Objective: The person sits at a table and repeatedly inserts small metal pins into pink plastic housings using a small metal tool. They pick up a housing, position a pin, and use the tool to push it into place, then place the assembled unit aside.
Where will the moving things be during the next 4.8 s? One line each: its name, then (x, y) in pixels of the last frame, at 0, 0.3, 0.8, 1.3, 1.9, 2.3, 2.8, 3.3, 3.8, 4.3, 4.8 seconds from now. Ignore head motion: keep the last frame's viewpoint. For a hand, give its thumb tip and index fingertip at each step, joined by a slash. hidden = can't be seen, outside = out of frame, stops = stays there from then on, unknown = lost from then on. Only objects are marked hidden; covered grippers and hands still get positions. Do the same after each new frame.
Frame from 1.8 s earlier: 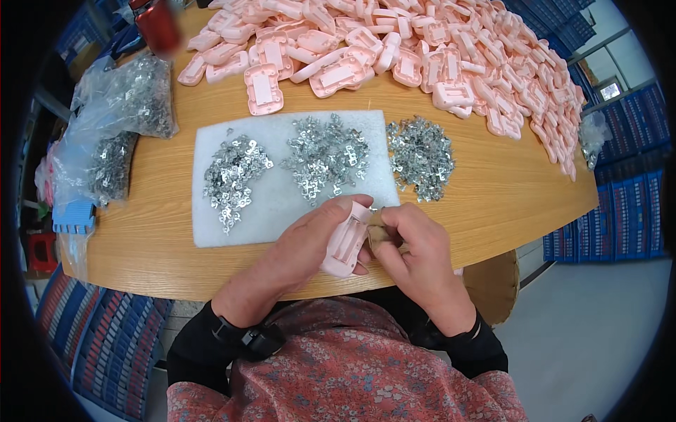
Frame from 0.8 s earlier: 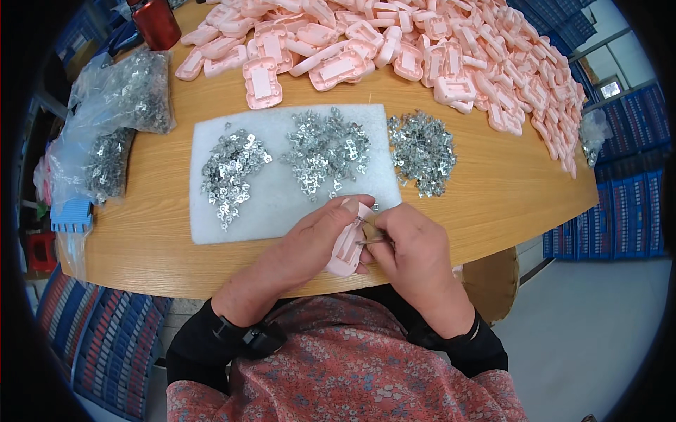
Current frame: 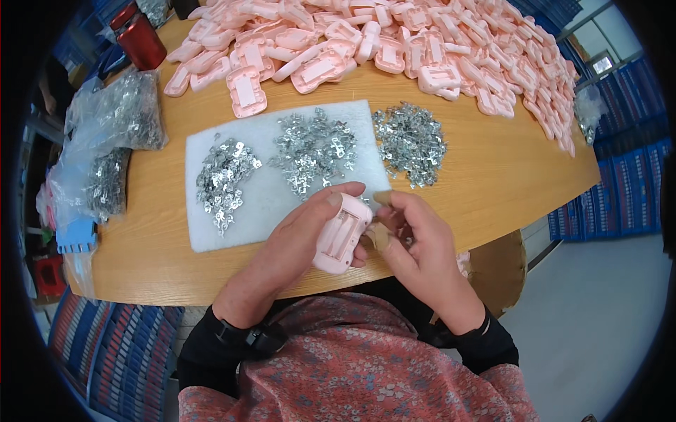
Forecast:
pink plastic housing: (342, 234) (351, 240) (356, 246) (303, 230) (305, 221) (373, 238) (318, 259) (285, 243) (295, 228) (300, 225) (301, 228)
thin metal tool: (402, 232) (410, 219) (414, 219) (387, 254) (360, 306) (387, 259) (411, 212) (343, 198) (362, 249) (384, 215) (380, 203)
small metal contact pin: hidden hidden hidden (362, 201) (362, 201) (362, 201) (362, 201) (326, 196) (328, 225) (339, 222) (341, 221)
left hand: (332, 193)/(361, 193) (344, 212)/(360, 196) (344, 230)/(362, 204) (304, 202)/(342, 201) (303, 196)/(339, 188) (326, 228)/(336, 190) (323, 239)/(346, 226) (296, 224)/(313, 207) (319, 226)/(323, 192) (327, 223)/(325, 188) (313, 207)/(327, 190)
right hand: (374, 236)/(378, 206) (373, 230)/(372, 213) (376, 230)/(369, 213) (359, 248)/(348, 220) (336, 297)/(336, 259) (385, 260)/(390, 234) (392, 215)/(389, 199) (343, 198)/(335, 185) (347, 237)/(345, 224) (353, 230)/(352, 219) (351, 225)/(346, 216)

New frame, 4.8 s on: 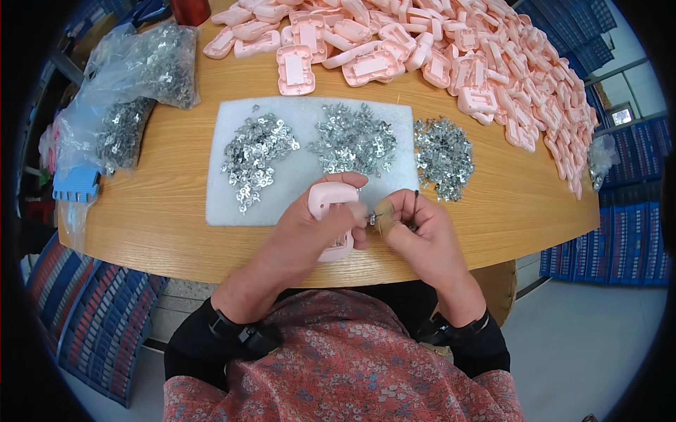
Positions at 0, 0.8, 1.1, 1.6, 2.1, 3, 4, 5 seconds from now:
pink plastic housing: (333, 219) (340, 235) (346, 242) (356, 241) (362, 246) (322, 227) (299, 220) (334, 231)
thin metal tool: (414, 209) (385, 223) (371, 226) (418, 201) (418, 202) (407, 221) (416, 194) (376, 211)
small metal contact pin: (372, 219) (353, 214) hidden hidden hidden hidden hidden hidden
left hand: (352, 201)/(364, 187) (328, 180)/(371, 203) (338, 187)/(376, 216) (348, 197)/(373, 209) (353, 228)/(366, 199) (330, 202)/(366, 203) (299, 199)/(317, 185) (322, 191)/(357, 199)
right hand: (382, 225)/(377, 215) (371, 234)/(374, 212) (367, 231)/(372, 213) (373, 214)/(364, 207) (380, 214)/(369, 214) (374, 228)/(371, 193) (404, 197)/(404, 181) (371, 226)/(374, 210)

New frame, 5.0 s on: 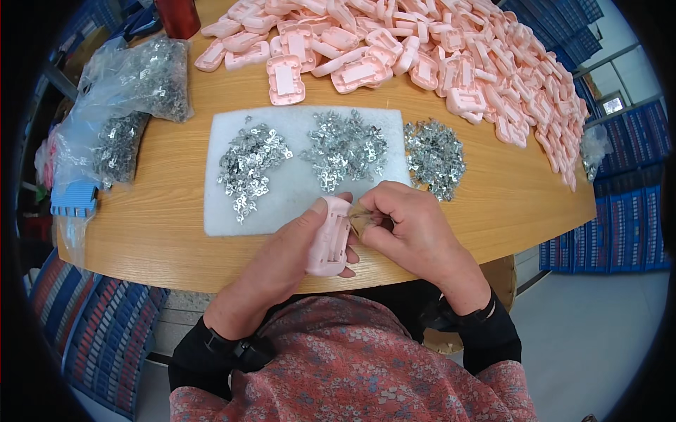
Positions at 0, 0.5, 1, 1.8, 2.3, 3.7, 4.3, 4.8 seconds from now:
pink plastic housing: (330, 236) (335, 238) (344, 249) (315, 236) (315, 243) (420, 293) (454, 294) hidden
thin metal tool: (370, 214) (393, 216) (402, 204) (410, 207) (389, 210) (474, 282) (488, 303) hidden
left hand: (317, 198)/(351, 204) (317, 198)/(352, 201) (339, 230)/(346, 205) (319, 211)/(344, 211) (321, 223)/(346, 229) (422, 274)/(431, 272) (437, 270)/(429, 268) (431, 180)/(416, 175)
right hand: (366, 230)/(368, 214) (378, 221)/(378, 198) (365, 223)/(359, 220) (368, 223)/(362, 201) (358, 224)/(346, 213) (451, 297)/(441, 276) (472, 303)/(467, 292) (506, 294)/(503, 292)

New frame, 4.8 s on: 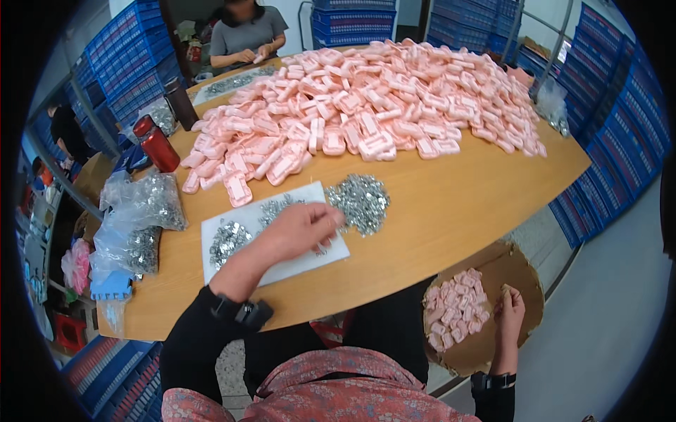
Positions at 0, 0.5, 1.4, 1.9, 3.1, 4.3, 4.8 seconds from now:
pink plastic housing: (271, 160) (287, 156) (298, 248) (305, 293) (288, 252) (304, 266) (306, 266)
thin metal tool: hidden hidden hidden (340, 299) (337, 250) (318, 273) (331, 260)
small metal contact pin: (320, 252) (320, 252) (320, 252) (320, 252) (314, 260) (304, 250) (310, 253)
left hand: (339, 220)/(336, 221) (286, 167)/(279, 164) (297, 250)/(304, 240) (308, 296)/(328, 277) (304, 259)/(304, 231) (287, 239)/(316, 241) (291, 240)/(320, 242)
right hand: (506, 289)/(503, 288) (473, 269)/(470, 266) (313, 282)/(309, 269) (334, 305)/(326, 288) (321, 267)/(320, 260) (324, 270)/(313, 253) (325, 265)/(320, 251)

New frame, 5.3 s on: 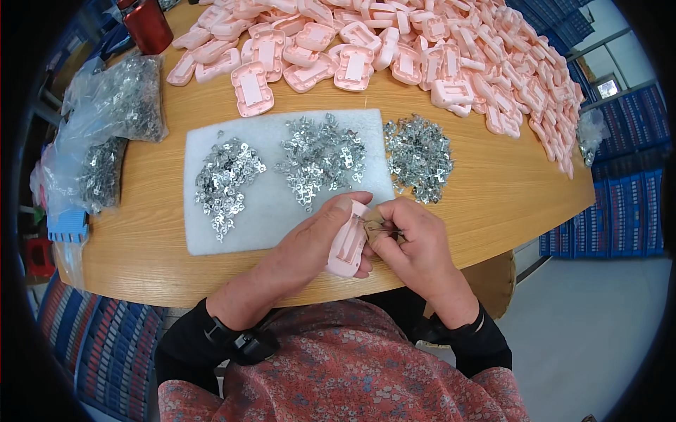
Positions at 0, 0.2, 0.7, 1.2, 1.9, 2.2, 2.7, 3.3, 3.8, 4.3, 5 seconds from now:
thin metal tool: (384, 232) (383, 227) (397, 227) (377, 246) (380, 231) (401, 228) (402, 223) hidden hidden hidden hidden
left hand: (341, 198)/(369, 204) (351, 202)/(371, 202) (354, 209)/(370, 203) (348, 204)/(371, 204) (350, 205)/(370, 205) (348, 203)/(370, 203) (353, 208)/(374, 205) (343, 198)/(375, 209) (344, 203)/(371, 209) stops
right hand: (374, 234)/(378, 220) (374, 233)/(379, 219) (375, 228)/(379, 217) (372, 246)/(380, 224) (375, 238)/(380, 225) (385, 231)/(390, 221) (379, 230)/(381, 219) (396, 238)/(392, 211) (382, 252)/(366, 230) (392, 248)/(383, 227) (392, 250)/(382, 234)

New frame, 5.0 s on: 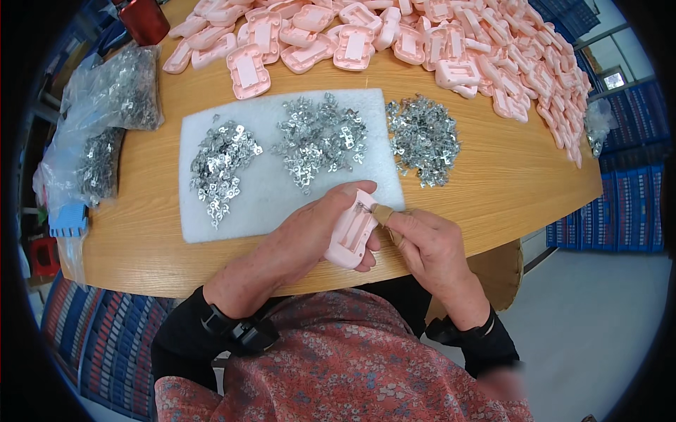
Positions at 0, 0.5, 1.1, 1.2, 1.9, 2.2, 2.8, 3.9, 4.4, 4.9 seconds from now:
pink plastic housing: (352, 230) (353, 230) (353, 231) (352, 231) (355, 231) (356, 231) (356, 232) (380, 246) (322, 237) (315, 229)
thin metal tool: hidden hidden hidden hidden hidden hidden hidden (428, 201) (415, 217) hidden
left hand: (349, 188)/(374, 193) (352, 188)/(375, 194) (352, 189)/(376, 196) (352, 189)/(375, 195) (352, 190)/(376, 195) (353, 190)/(376, 196) (354, 189)/(376, 197) (367, 230)/(384, 199) (329, 214)/(355, 210) (321, 207)/(346, 202)
right hand: (396, 235)/(385, 219) (394, 231)/(387, 221) (395, 232)/(386, 222) (396, 231)/(386, 223) (400, 237)/(390, 223) (400, 236)/(390, 221) (401, 236)/(390, 225) (405, 222)/(396, 218) (405, 228)/(396, 206) (350, 262)/(342, 235)

